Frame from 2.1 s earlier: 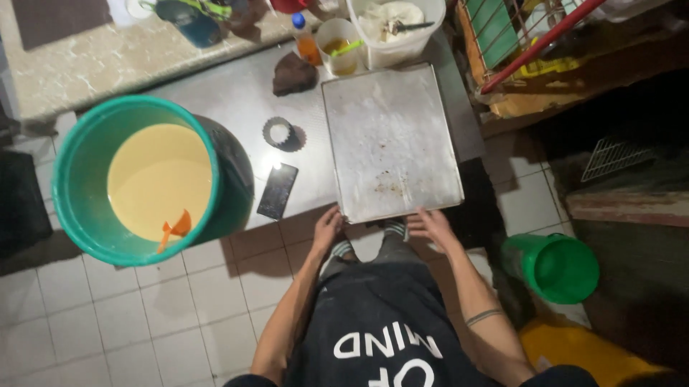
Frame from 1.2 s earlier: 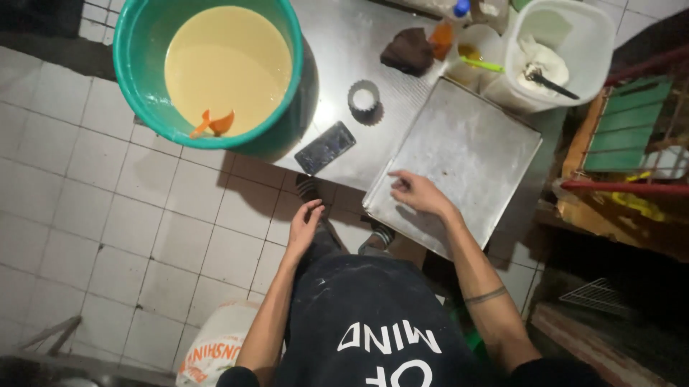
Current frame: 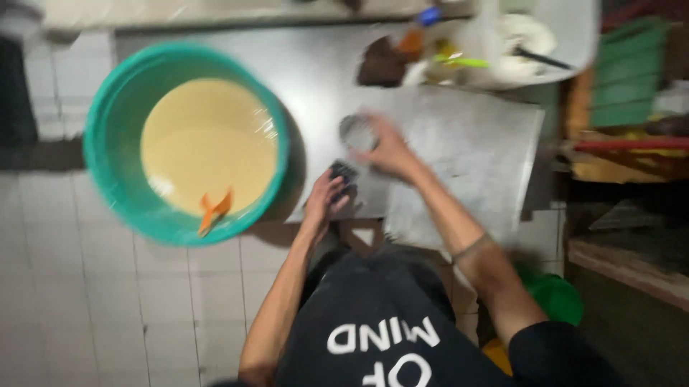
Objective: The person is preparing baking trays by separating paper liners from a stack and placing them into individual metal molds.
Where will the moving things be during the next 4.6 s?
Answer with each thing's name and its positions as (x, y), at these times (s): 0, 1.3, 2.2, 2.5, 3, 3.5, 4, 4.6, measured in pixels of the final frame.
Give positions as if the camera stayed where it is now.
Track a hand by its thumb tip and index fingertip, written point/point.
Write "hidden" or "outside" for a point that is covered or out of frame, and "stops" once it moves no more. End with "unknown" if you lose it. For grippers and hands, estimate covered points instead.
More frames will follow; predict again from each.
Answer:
fluted metal mold: (360, 133) (457, 218) (469, 161) (413, 175) (399, 201) (445, 196) (432, 179) (442, 109)
left hand: (330, 181)/(332, 172) (422, 212)/(439, 198) (439, 144)/(459, 132) (391, 161)/(408, 146) (378, 183)/(397, 167) (422, 180)/(438, 162) (408, 171)/(398, 169) (385, 146)/(377, 140)
right hand: (349, 155)/(360, 115) (490, 74)/(483, 59) (491, 163)/(465, 145) (443, 197)/(418, 183) (421, 209)/(403, 190) (463, 214)/(446, 206) (538, 233)/(528, 217) (534, 233)/(525, 218)

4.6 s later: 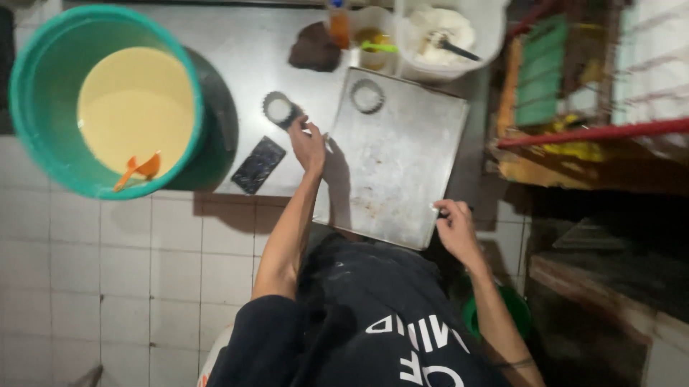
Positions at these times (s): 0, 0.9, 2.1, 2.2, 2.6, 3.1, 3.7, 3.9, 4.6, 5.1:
fluted metal mold: (278, 108) (279, 111) (375, 155) (375, 150) (357, 125) (338, 93) (378, 135) (388, 111) (402, 102) (402, 102)
left hand: (309, 123)/(303, 116) (261, 108)/(259, 104) (358, 139)/(372, 125) (356, 135)/(371, 122) (335, 106)/(352, 96) (319, 65)/(345, 63) (365, 124)/(363, 124) (378, 113)/(368, 111) (270, 106)/(252, 100) (262, 99)/(261, 100)
right hand: (443, 221)/(436, 205) (326, 164)/(320, 144) (383, 177)/(375, 160) (380, 177)/(373, 162) (351, 151)/(351, 128) (322, 110)/(326, 93) (409, 186)/(408, 182) (435, 206)/(435, 201) (439, 53)/(436, 50) (439, 58)/(438, 58)

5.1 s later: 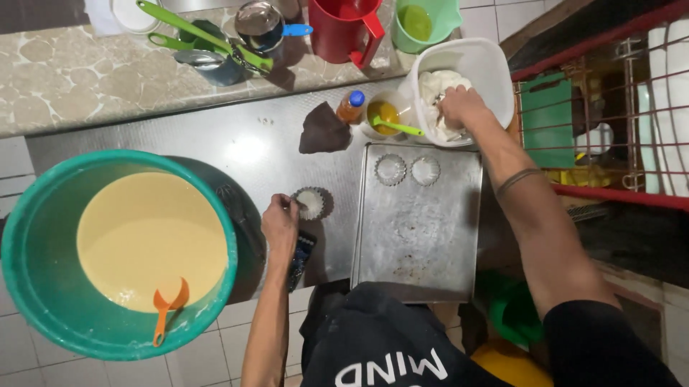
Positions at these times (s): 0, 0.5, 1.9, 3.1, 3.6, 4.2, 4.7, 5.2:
fluted metal mold: (308, 203) (340, 224) (536, 264) (457, 172) stops
fluted metal mold: hidden hidden (308, 203) (308, 203) (308, 203) (308, 202) (309, 201) (418, 228)
left hand: (291, 204)/(289, 204) (327, 220)/(317, 194) (508, 247)/(502, 224) (435, 192)/(423, 188) (294, 198)/(275, 192) (295, 197)/(292, 194) (293, 192)/(290, 192) (405, 218)/(400, 191)
right hand: (444, 117)/(441, 115) (467, 138)/(456, 121) (526, 276)/(513, 262) (519, 275)/(516, 252) (453, 116)/(446, 112) (455, 109)/(443, 108) (470, 111)/(453, 106) (456, 222)/(437, 215)

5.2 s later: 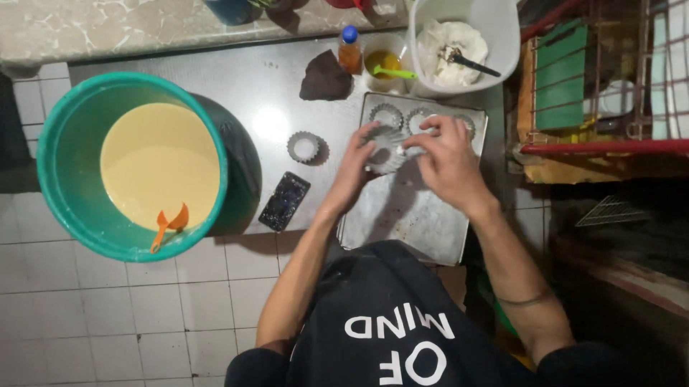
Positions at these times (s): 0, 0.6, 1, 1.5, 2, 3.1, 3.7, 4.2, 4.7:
fluted metal mold: (383, 151) (467, 202) (477, 208) (437, 182) (403, 167) (375, 155) (378, 160) stops
fluted metal mold: (305, 147) (305, 147) (305, 147) (305, 147) (305, 147) (305, 147) (305, 147) (299, 142) (408, 166)
left hand: (372, 140)/(376, 119) (448, 187)/(453, 166) (451, 194)/(453, 171) (420, 166)/(432, 153) (393, 151)/(409, 141) (361, 152)/(353, 148) (294, 150)/(283, 148) (284, 149)/(280, 147) (389, 150)/(389, 132)
right hand: (429, 155)/(408, 144) (490, 202)/(468, 188) (482, 217)/(463, 197) (447, 203)/(426, 187) (417, 186)/(396, 173) (467, 248)/(454, 227) (460, 70)/(453, 63) (458, 45)/(454, 40) (445, 183)/(435, 160)

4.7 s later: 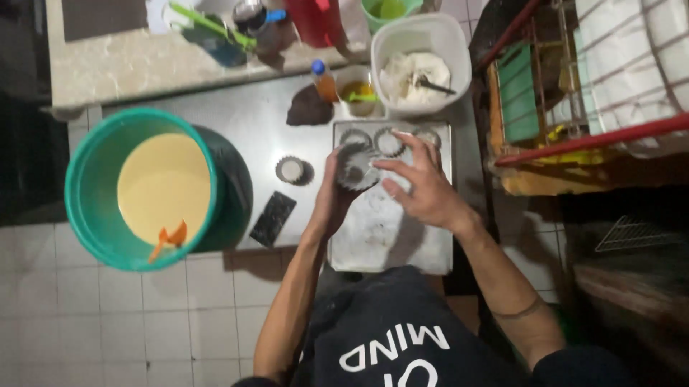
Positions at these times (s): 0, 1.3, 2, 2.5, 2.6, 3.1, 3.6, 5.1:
fluted metal mold: (357, 168) (425, 213) (415, 216) (381, 199) (377, 196) (383, 208) (402, 234) (392, 171)
fluted metal mold: hidden hidden hidden hidden hidden hidden (398, 240) (320, 233)
left hand: (338, 153)/(343, 140) (427, 223)/(418, 179) (415, 233)/(408, 193) (370, 204)/(374, 176) (366, 198)/(372, 173) (379, 208)/(382, 183) (407, 240)/(399, 212) (311, 228)/(316, 214)
right hand: (385, 179)/(376, 160) (434, 245)/(454, 190) (417, 244)/(440, 187) (382, 229)/(393, 186) (377, 223)/(388, 184) (384, 238)/(394, 189) (413, 265)/(416, 223) (416, 101)/(409, 89)

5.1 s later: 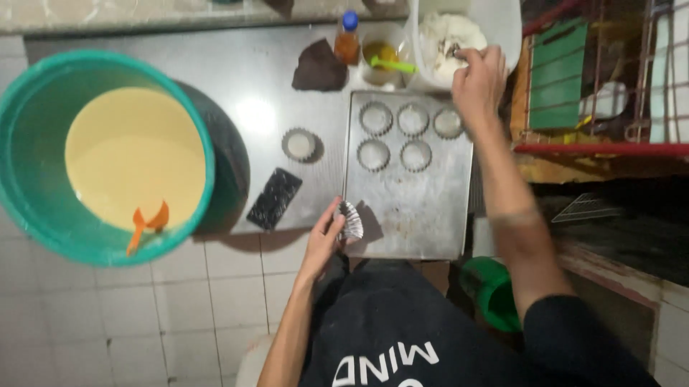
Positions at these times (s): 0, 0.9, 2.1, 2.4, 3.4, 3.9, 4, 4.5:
fluted metal mold: (349, 221) (336, 176) (461, 210) (480, 214) (438, 186) (424, 207) (430, 194) (445, 161)
left hand: (343, 217)/(340, 199) (338, 182)/(339, 159) (454, 194)/(468, 175) (472, 196)/(480, 183) (432, 166)/(441, 159) (432, 185)/(425, 183) (423, 185)/(413, 183) (297, 158)/(288, 156)
right hand: (461, 74)/(454, 59) (451, 54)/(445, 55) (486, 247)/(479, 221) (493, 262)/(478, 233) (442, 223)/(428, 199) (434, 202)/(447, 184) (438, 193)/(450, 179) (465, 163)/(473, 152)

